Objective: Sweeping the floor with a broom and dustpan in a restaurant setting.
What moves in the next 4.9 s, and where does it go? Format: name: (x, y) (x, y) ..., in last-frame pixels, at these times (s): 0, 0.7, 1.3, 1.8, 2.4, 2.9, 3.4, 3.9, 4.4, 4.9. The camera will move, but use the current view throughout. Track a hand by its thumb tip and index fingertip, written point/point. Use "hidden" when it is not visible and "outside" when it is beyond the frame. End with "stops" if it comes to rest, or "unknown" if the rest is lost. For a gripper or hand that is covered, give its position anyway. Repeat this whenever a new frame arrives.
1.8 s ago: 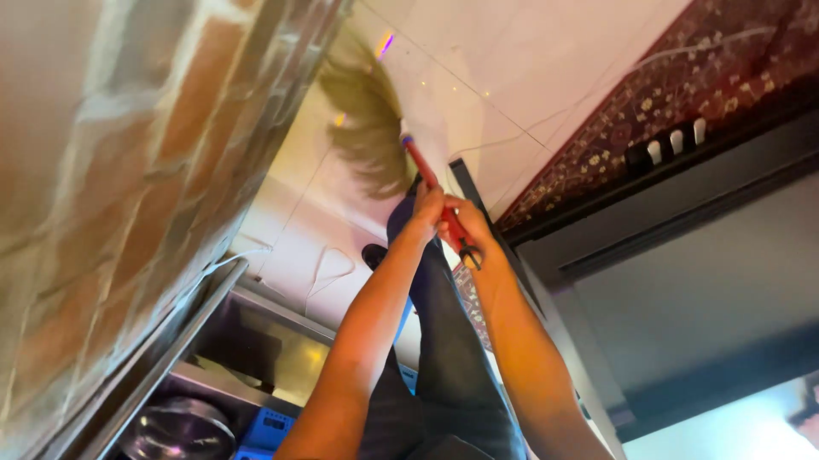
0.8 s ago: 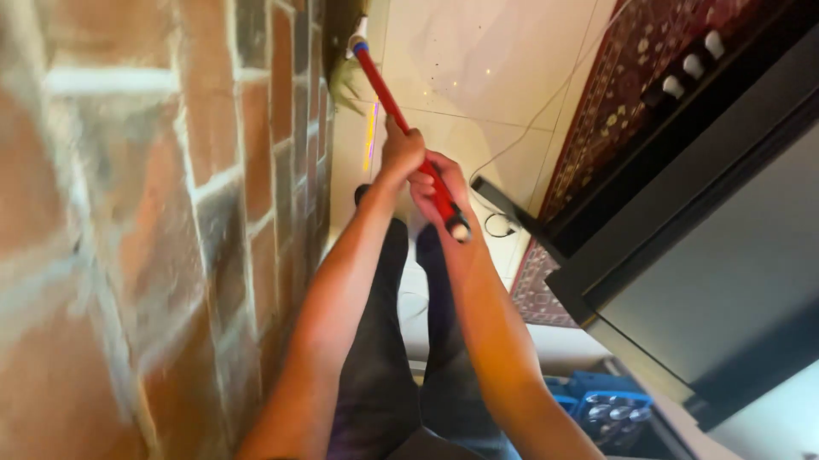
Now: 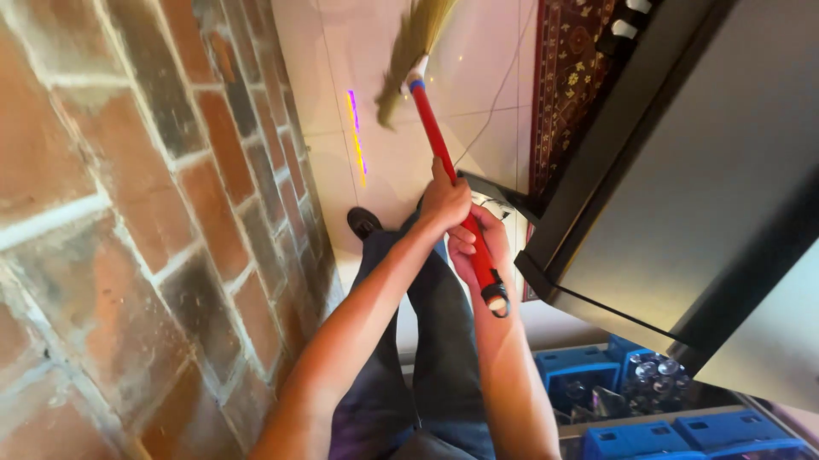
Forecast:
grass broom with red handle: (418, 89) (422, 105) (424, 163) (423, 145) (415, 231) (423, 246) (474, 289) (542, 347) (585, 353) (518, 305)
left hand: (460, 179)/(436, 156) (441, 165)/(432, 157) (439, 227)/(431, 217) (437, 211)/(425, 187) (426, 287)/(419, 277) (432, 303)/(409, 277) (471, 325)/(461, 309) (519, 383)/(507, 360) (553, 370)/(551, 372) (511, 333)/(511, 332)
right hand: (471, 205)/(460, 208) (444, 181)/(443, 183) (445, 247)/(442, 247) (444, 227)/(440, 229) (430, 302)/(428, 303) (436, 331)/(431, 336) (477, 354)/(471, 366) (544, 434)/(536, 433) (553, 375)/(551, 369) (490, 322)/(481, 326)

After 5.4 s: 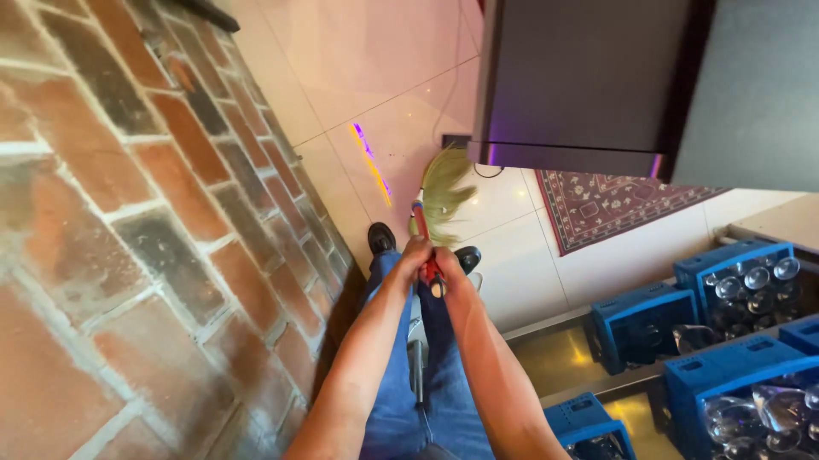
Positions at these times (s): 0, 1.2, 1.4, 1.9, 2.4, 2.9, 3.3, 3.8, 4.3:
grass broom with red handle: (418, 211) (562, 237) (587, 246) (511, 230) (395, 200) (396, 194) (506, 223) (603, 255) (523, 233)
left hand: (431, 242)/(432, 250) (560, 282)/(548, 270) (577, 283)/(577, 287) (500, 249)/(503, 254) (404, 227)/(409, 213) (396, 238)/(401, 243) (503, 265)/(503, 272) (583, 289)/(586, 292) (515, 260)/(516, 267)
right hand: (430, 245)/(422, 255) (558, 290)/(547, 289) (575, 286)/(567, 286) (492, 253)/(485, 256) (399, 229)/(394, 236) (398, 244)/(387, 254) (504, 272)/(487, 285) (576, 290)/(565, 293) (513, 261)/(507, 265)

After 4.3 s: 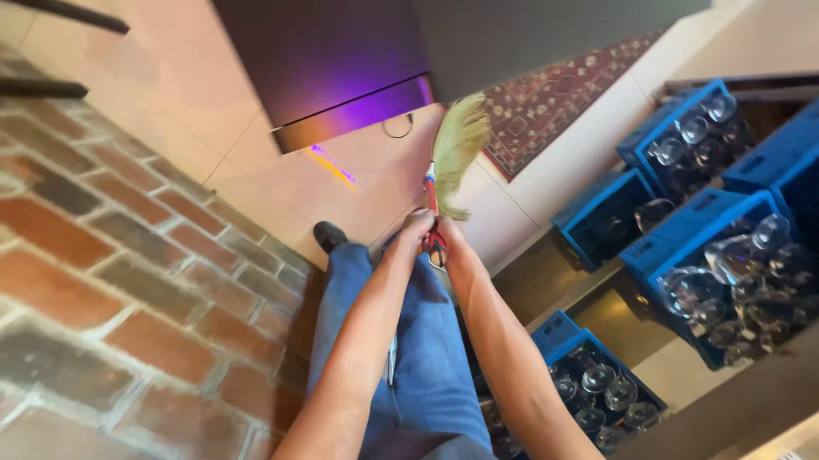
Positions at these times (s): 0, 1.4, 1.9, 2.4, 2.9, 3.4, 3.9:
grass broom with red handle: (430, 184) (141, 122) (99, 19) outside outside (119, 84) (195, 129)
left hand: (434, 213)/(437, 219) (189, 155)/(199, 159) (148, 58)/(161, 66) outside outside (168, 147)/(186, 145) (239, 157)/(216, 146)
right hand: (432, 215)/(427, 222) (203, 159)/(196, 163) (171, 70)/(162, 74) outside outside/(72, 1) (199, 163)/(180, 174) (231, 152)/(221, 154)

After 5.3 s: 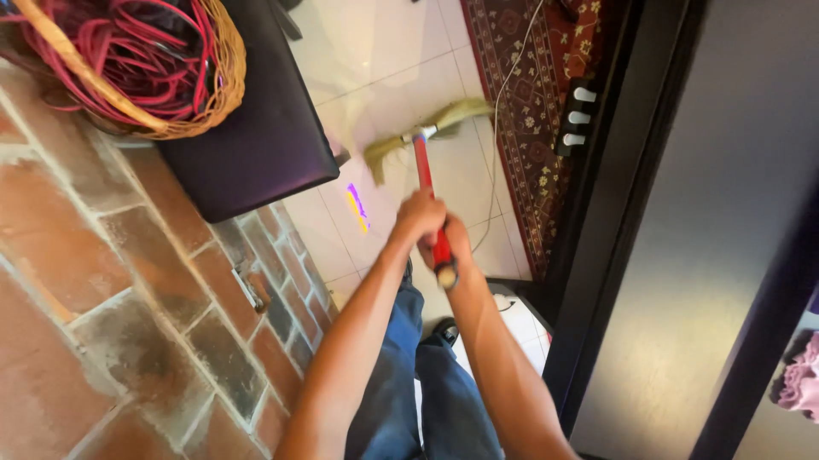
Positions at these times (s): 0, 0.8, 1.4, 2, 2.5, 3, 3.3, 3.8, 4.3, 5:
grass broom with red handle: (420, 142) (437, 226) (390, 251) (344, 243) (335, 241) (330, 246) stops
left hand: (437, 200)/(431, 195) (478, 336)/(471, 320) (387, 340)/(391, 326) (307, 314)/(319, 315) (290, 320)/(304, 320) (295, 325)/(305, 318) (320, 322)/(332, 306) outside/(421, 422) outside outside
right hand: (433, 211)/(426, 213) (485, 346)/(478, 354) (393, 366)/(390, 367) (315, 295)/(322, 317) (298, 301)/(304, 309) (287, 314)/(288, 317) (329, 306)/(327, 300) outside/(474, 429) outside outside

